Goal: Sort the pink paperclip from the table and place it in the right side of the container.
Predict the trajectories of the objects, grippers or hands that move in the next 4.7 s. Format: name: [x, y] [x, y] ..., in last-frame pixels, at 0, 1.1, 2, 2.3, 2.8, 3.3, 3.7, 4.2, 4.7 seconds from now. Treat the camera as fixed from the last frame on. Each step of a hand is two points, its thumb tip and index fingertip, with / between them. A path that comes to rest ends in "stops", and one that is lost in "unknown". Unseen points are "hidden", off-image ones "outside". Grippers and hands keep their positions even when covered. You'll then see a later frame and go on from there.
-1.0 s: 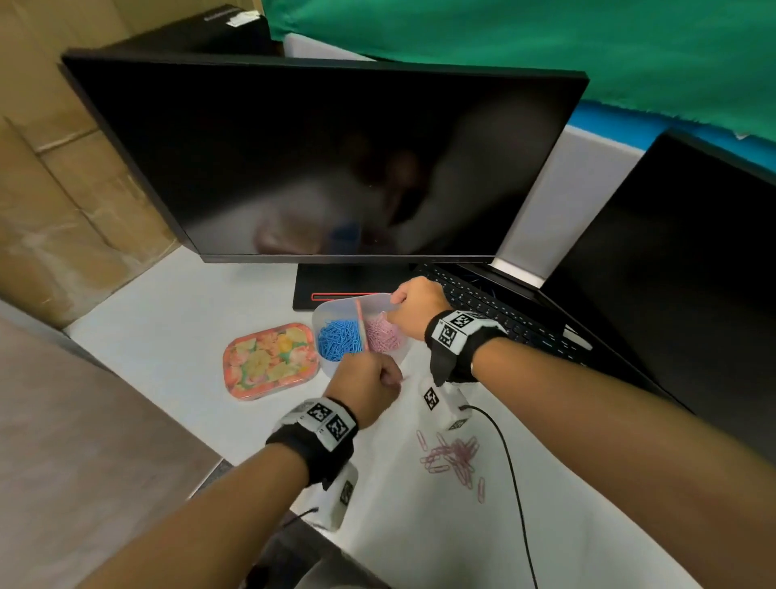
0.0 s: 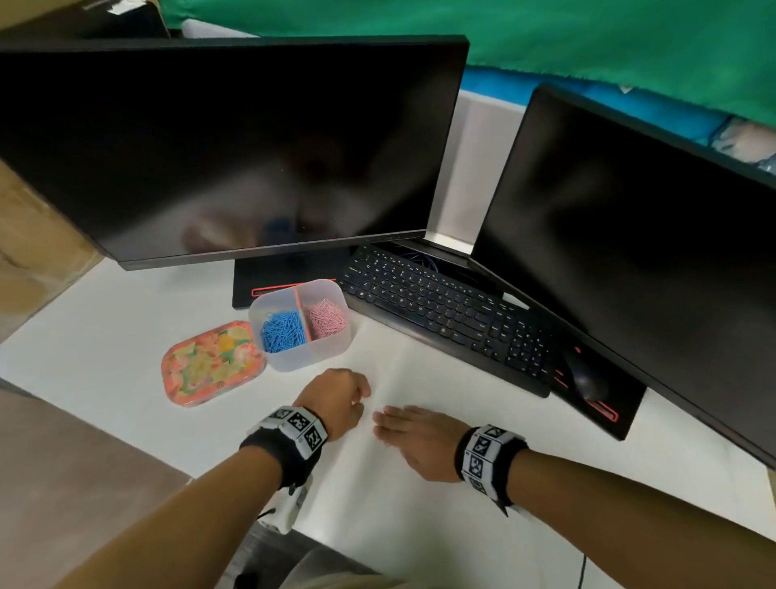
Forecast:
bunch of pink paperclips: hidden [424, 435] [348, 336] [323, 303] hidden hidden hidden hidden hidden
left hand: [357, 403]/[368, 393] [413, 433]/[410, 421] [376, 418]/[379, 412] [389, 413]/[385, 411] [331, 315]/[348, 321] [363, 354]/[364, 355] [377, 427]/[372, 413] [369, 428]/[370, 414] [324, 302]/[328, 305]
right hand: [408, 454]/[383, 437] [416, 452]/[423, 422] [384, 350]/[380, 354] [332, 300]/[331, 302] [416, 350]/[410, 353] [426, 439]/[429, 428] [424, 419]/[427, 425] [431, 429]/[421, 421] [428, 415]/[416, 416]

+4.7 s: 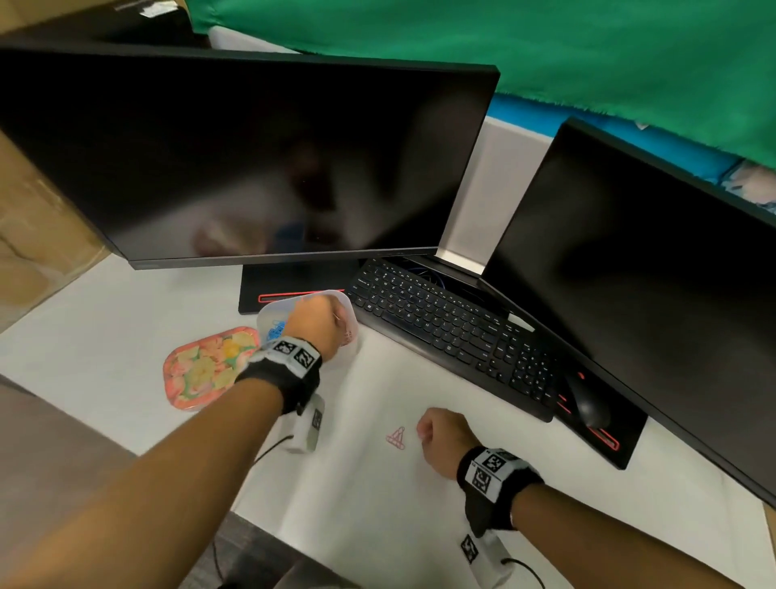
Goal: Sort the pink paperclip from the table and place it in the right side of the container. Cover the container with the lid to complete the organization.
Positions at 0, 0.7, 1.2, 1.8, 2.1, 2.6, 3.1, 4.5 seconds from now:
orange floral container lid: [210, 367] [210, 367] [210, 367] [210, 367] [210, 367] [210, 367] [229, 360] [319, 316]
left hand: [334, 314]/[337, 317] [362, 397]/[365, 401] [394, 434]/[406, 429] [385, 430]/[398, 417] [370, 401]/[385, 400] [322, 312]/[334, 307] [243, 405]/[224, 334] [313, 363]/[309, 284]
right hand: [432, 434]/[419, 435] [350, 307]/[338, 303] [443, 385]/[431, 375] [419, 433]/[409, 424] [416, 427]/[405, 422] [408, 413]/[397, 407] [380, 401]/[375, 389] [347, 318]/[346, 318]

